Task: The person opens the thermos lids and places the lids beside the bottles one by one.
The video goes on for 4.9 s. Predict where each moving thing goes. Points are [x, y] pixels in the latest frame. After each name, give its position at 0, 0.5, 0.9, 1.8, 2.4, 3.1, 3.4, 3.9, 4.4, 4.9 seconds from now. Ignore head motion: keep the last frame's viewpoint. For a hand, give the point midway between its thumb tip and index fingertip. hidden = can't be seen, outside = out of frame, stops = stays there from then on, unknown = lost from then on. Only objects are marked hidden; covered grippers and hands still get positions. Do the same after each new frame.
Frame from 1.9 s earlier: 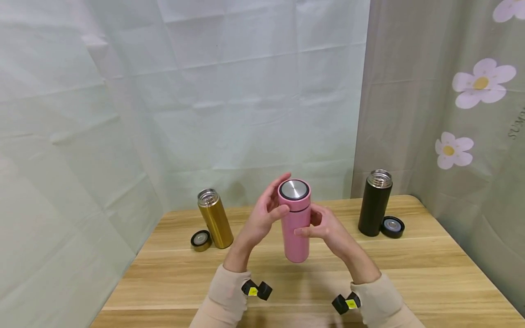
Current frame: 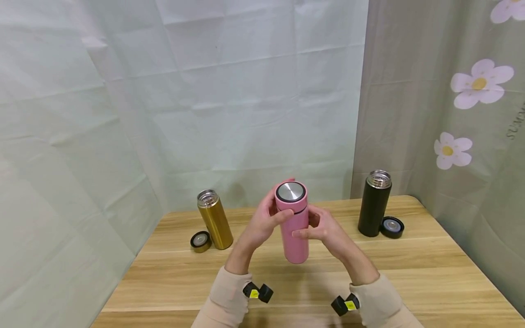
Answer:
pink thermos bottle: [294, 232] [294, 232] [295, 231] [296, 230] [297, 228] [298, 226] stops
pink thermos lid: [291, 196] [290, 195] [291, 195] [292, 194] [289, 193] [280, 186] [271, 182] [267, 183] [264, 183] [265, 188]
left hand: [285, 195] [284, 194] [284, 194] [283, 192] [280, 191] [271, 182] [261, 178] [258, 177] [255, 179] [257, 185]

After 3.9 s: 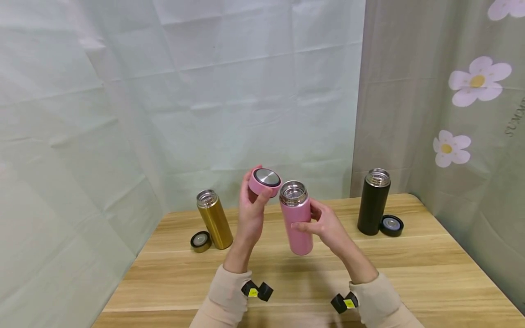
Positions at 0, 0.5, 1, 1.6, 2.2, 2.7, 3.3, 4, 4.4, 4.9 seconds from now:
pink thermos bottle: [298, 223] [299, 223] [299, 223] [298, 223] [298, 223] [296, 224] [295, 226] [274, 235] [259, 238] [244, 238]
pink thermos lid: [265, 182] [263, 183] [264, 188] [266, 188] [262, 188] [256, 190] [238, 188] [212, 187] [196, 191] [179, 216]
left hand: [256, 177] [254, 179] [255, 184] [257, 188] [252, 184] [246, 187] [226, 184] [200, 183] [185, 188] [169, 213]
right hand: [285, 212] [285, 211] [285, 211] [284, 211] [284, 212] [283, 213] [281, 214] [258, 224] [242, 228] [229, 227]

